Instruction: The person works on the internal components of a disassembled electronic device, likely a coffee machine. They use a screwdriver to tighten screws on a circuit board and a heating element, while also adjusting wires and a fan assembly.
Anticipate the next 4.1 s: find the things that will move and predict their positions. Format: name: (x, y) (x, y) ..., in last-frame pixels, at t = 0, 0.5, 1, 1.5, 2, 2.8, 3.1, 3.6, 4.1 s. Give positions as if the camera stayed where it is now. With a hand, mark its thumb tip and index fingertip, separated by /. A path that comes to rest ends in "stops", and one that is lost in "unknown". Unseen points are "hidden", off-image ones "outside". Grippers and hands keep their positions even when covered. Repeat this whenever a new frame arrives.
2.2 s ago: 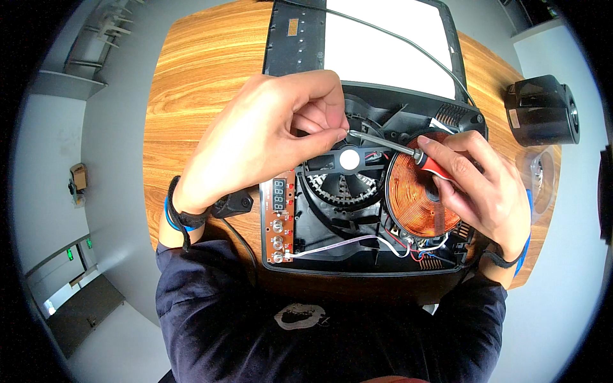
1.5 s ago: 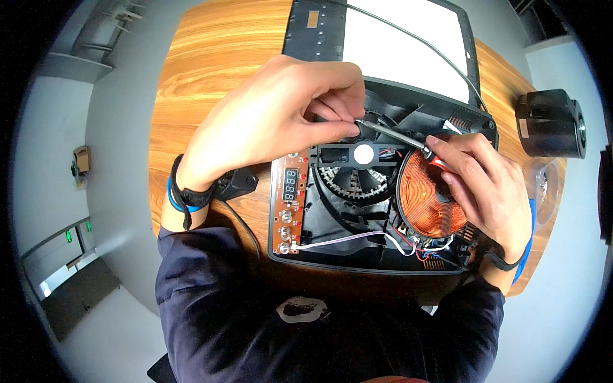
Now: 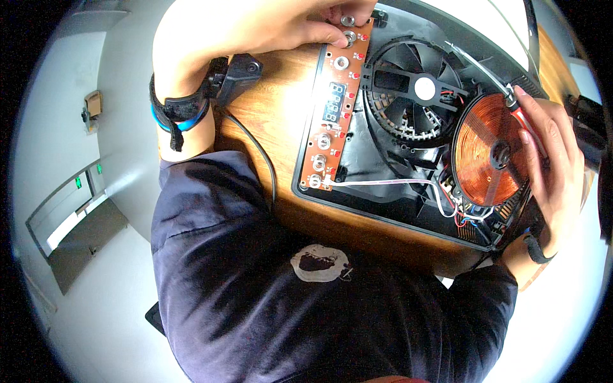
screwdriver with stars-and-stripes handle: (517, 112) (516, 112) (518, 113) (522, 113) (529, 117) (524, 114) stops
orange display circuit board: (336, 104) (341, 83) (342, 81) (345, 83) (344, 79) (346, 82) stops
small metal screw: (447, 44) (445, 44) (448, 44) (451, 39) (459, 38) (455, 39) (454, 38) (451, 40) (449, 41)
left hand: (337, 38)/(354, 19) (337, 17)/outside (309, 129)/(349, 99) (266, 136)/(344, 140) (313, 143)/(335, 138) (324, 147)/(334, 134) (327, 151)/(334, 137) (319, 151)/(339, 138) (322, 144)/(338, 134)
right hand: (529, 130)/(517, 89) (529, 130)/(518, 89) (531, 131)/(520, 90) (534, 132)/(525, 90) (538, 134)/(532, 92) (537, 133)/(528, 94) (537, 134)/(529, 94) (534, 133)/(525, 93) (534, 132)/(524, 93)

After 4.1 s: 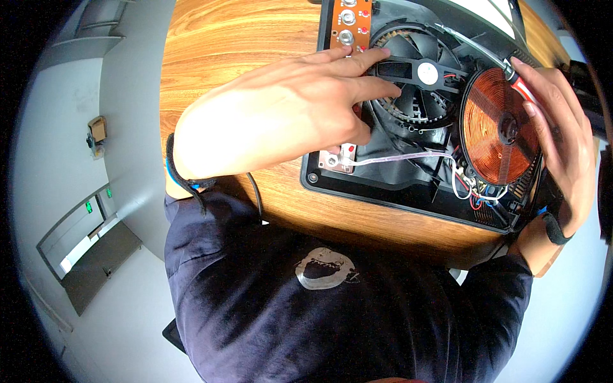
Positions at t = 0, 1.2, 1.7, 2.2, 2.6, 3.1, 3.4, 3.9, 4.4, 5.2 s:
screwdriver with stars-and-stripes handle: (518, 84) (514, 84) (515, 84) (514, 83) (519, 80) (476, 14) (457, 1) outside outside outside
orange display circuit board: (344, 79) (349, 78) (350, 77) (350, 78) (352, 76) (359, 79) stops
small metal screw: (438, 25) (439, 38) (439, 38) (438, 36) (441, 31) (392, 2) (386, 4) (389, 6) (384, 4) (375, 0)
left hand: (327, 140)/(342, 128) (319, 105)/(370, 21) (318, 100)/(360, 21) (315, 91)/(355, 20) (316, 90)/(361, 20) (326, 92)/(363, 26) (331, 92)/(362, 28) stops
right hand: (535, 103)/(518, 64) (525, 104)/(512, 64) (524, 102)/(512, 64) (525, 102)/(512, 63) (526, 100)/(515, 56) (501, 32)/(484, 5) (488, 15)/outside (485, 14)/outside outside unknown

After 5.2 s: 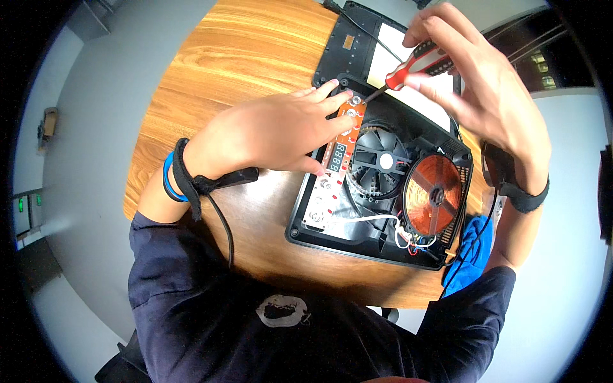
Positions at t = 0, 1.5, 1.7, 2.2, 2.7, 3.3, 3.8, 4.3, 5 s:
screwdriver with stars-and-stripes handle: (400, 77) (407, 86) (406, 84) (400, 84) (407, 84) (425, 70) (425, 90) (422, 102) (415, 95)
left hand: (314, 168)/(347, 119) (318, 170)/(349, 117) (315, 171)/(344, 117) (315, 169)/(347, 119) (316, 167)/(348, 119) (333, 141)/(346, 118) (342, 131)/(341, 117) (337, 132)/(341, 116) (301, 189)/(356, 165)
right hand: (423, 76)/(414, 43) (431, 93)/(426, 49) (425, 73)/(432, 41) (418, 84)/(413, 44) (425, 80)/(429, 47) (451, 74)/(455, 53) (444, 101)/(452, 86) (436, 118)/(436, 99) (434, 105)/(430, 91)

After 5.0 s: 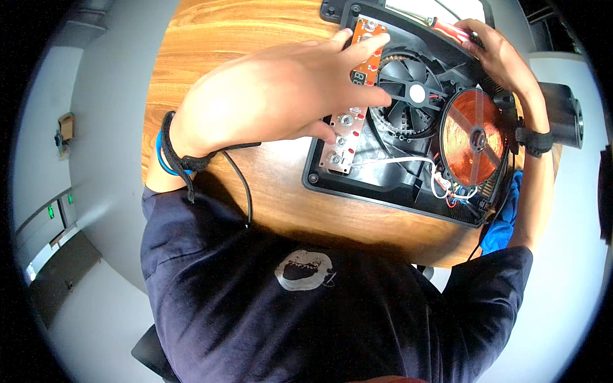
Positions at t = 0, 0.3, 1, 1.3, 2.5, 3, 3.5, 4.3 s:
orange display circuit board: (357, 88) (356, 91) (355, 92) (347, 91) (334, 87) (334, 87) (336, 86) (346, 91)
left hand: (321, 130)/(381, 99) (324, 142)/(372, 119) (322, 138)/(372, 118) (311, 144)/(355, 115) (295, 146)/(343, 118) (297, 145)/(344, 118) (301, 142)/(348, 118) (304, 144)/(360, 119)
right hand: (466, 42)/(459, 27) (467, 43)/(459, 25) (478, 58)/(466, 36) (505, 112)/(504, 92) (534, 162)/(535, 158) (526, 165)/(529, 162) (531, 163)/(533, 162) (540, 162)/(542, 166)

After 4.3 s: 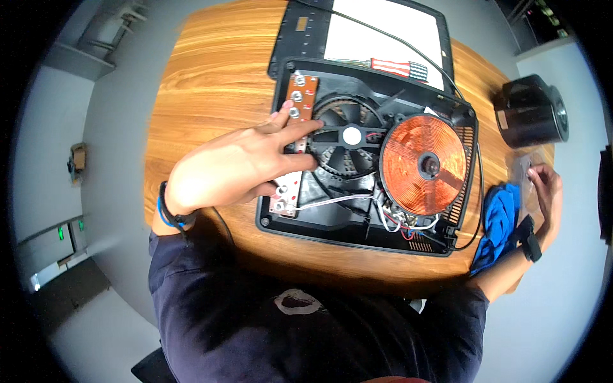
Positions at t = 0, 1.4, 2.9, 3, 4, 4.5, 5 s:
screwdriver with stars-and-stripes handle: (383, 66) (383, 66) (396, 64) (396, 62) (396, 106) (393, 105) (391, 108)
small metal screw: (530, 171) (313, 129) (305, 120) (303, 118) (297, 107) stops
left hand: (263, 192)/(305, 167) (305, 134)/(300, 118) (296, 124)/(295, 111) (294, 123)/(294, 109) (290, 108)/(281, 102) (286, 108)/(278, 101) (288, 111)/(272, 105)
right hand: (530, 171)/(532, 174) (328, 139)/(324, 118) (421, 67)/(407, 54) (422, 64)/(408, 52) (422, 124)/(426, 97) (417, 123)/(422, 97) (414, 126)/(416, 101)

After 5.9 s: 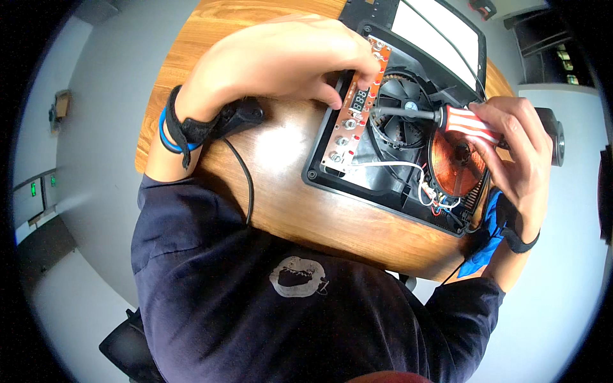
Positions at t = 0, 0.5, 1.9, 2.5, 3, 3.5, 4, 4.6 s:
screwdriver with stars-and-stripes handle: (457, 120) (391, 160) (351, 168) (346, 162) (354, 167) (356, 172) (365, 162) (510, 119)
small metal screw: (372, 110) (327, 165) (324, 161) stops
left hand: (333, 100)/(359, 79) (326, 108)/(365, 88) (324, 108)/(369, 86) (339, 101)/(375, 82) (336, 107)/(367, 87) (334, 108)/(367, 89) (334, 107)/(371, 86) (320, 132)/(358, 124)
right hand: (473, 137)/(477, 109) (435, 175)/(418, 151) (380, 220)/(381, 171) (377, 203)/(376, 143) (367, 220)/(389, 140) (386, 214)/(382, 148) (390, 207)/(419, 136) (542, 141)/(547, 133)

